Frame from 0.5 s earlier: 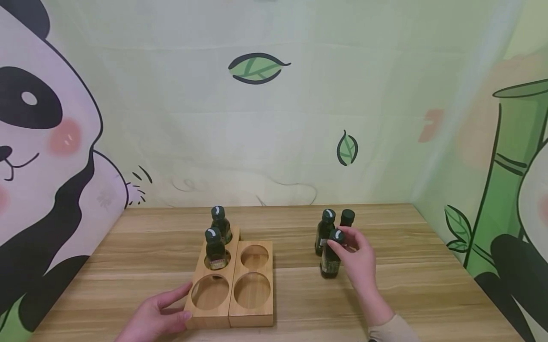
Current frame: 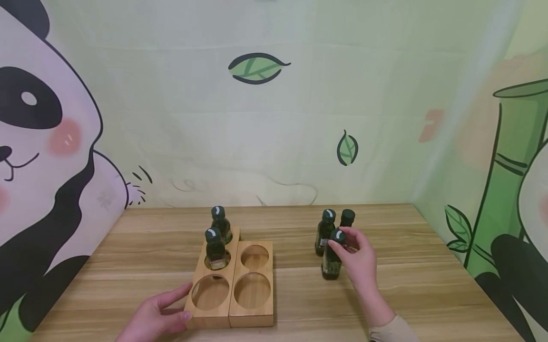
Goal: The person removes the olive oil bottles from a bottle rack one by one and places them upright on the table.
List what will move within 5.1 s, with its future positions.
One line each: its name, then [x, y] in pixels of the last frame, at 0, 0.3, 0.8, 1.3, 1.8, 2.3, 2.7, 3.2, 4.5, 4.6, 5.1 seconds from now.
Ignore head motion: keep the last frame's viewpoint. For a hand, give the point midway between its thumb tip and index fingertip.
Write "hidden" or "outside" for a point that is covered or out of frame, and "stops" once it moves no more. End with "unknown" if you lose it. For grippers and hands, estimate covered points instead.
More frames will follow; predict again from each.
right hand: [328, 231] [327, 230] [328, 226] [320, 225] [306, 226] [285, 231] [271, 236] [256, 239] [223, 228] [221, 228] [216, 227]

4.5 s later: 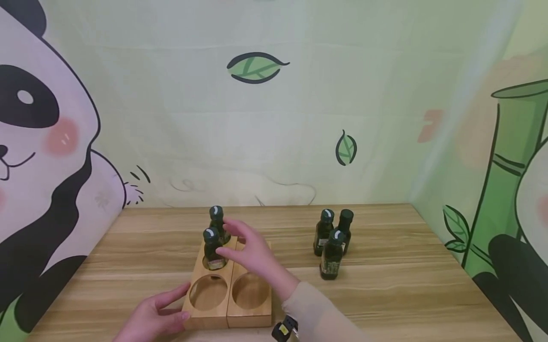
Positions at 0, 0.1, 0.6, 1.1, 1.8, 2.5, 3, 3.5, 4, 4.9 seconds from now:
small dark green olive oil bottle: [212, 250] [212, 250] [212, 250] [213, 250] [213, 250] [213, 248] [218, 240] [233, 238] [252, 245] [286, 256]
right hand: [221, 228] [220, 228] [214, 227] [211, 228] [211, 228] [211, 226] [217, 216] [231, 213] [249, 219] [283, 230]

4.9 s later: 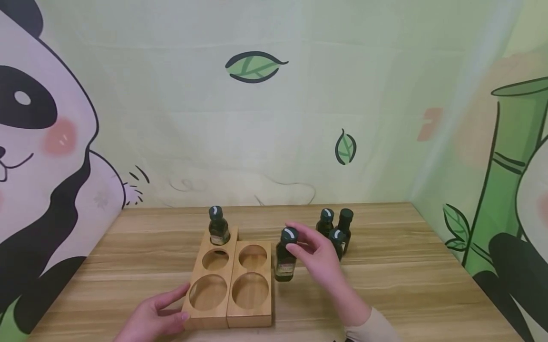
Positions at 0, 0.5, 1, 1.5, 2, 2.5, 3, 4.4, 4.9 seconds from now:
small dark green olive oil bottle: [286, 256] [304, 265] [328, 271] [350, 269] [358, 264] [358, 259] [355, 255] stops
right hand: [282, 230] [300, 237] [323, 242] [345, 240] [352, 236] [352, 233] [350, 229] stops

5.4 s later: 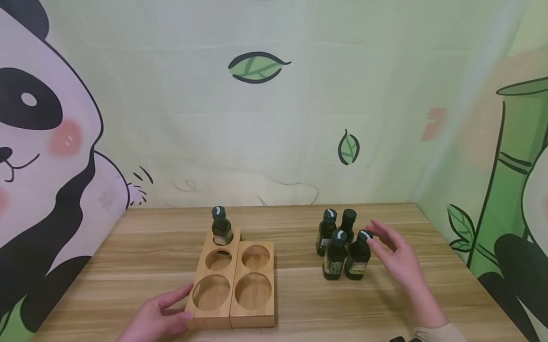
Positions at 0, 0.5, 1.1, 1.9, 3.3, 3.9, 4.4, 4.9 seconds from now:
right hand: [358, 225] [351, 221] [322, 221] [272, 228] [236, 213] [230, 209] [227, 207] [224, 207]

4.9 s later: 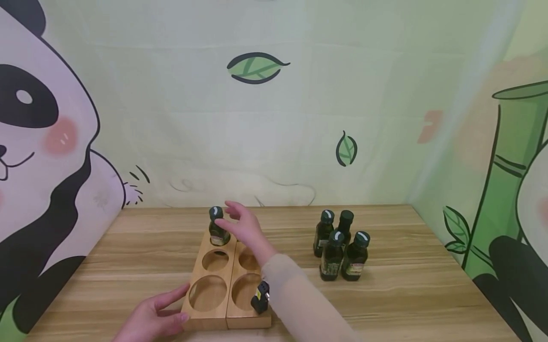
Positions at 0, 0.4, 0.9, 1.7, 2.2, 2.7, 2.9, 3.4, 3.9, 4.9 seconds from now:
small dark green olive oil bottle: [218, 228] [218, 228] [218, 228] [218, 223] [225, 216] [241, 222] [249, 226] [266, 232] [281, 239] [318, 255]
right hand: [222, 207] [218, 208] [216, 211] [217, 201] [224, 196] [239, 199] [246, 202] [262, 209] [276, 216] [313, 228]

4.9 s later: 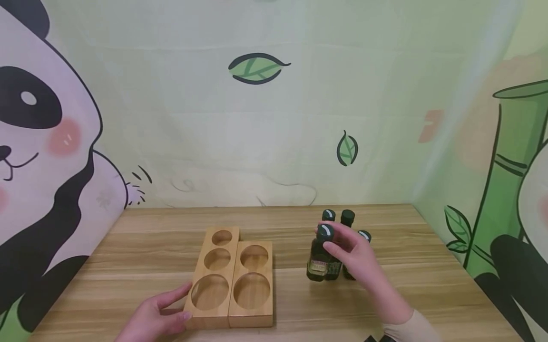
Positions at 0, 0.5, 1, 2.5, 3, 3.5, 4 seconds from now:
small dark green olive oil bottle: [319, 255] [348, 256] [374, 256] [381, 243] stops
right hand: [314, 228] [342, 228] [367, 227] [371, 220] [369, 221] [370, 221] [379, 223]

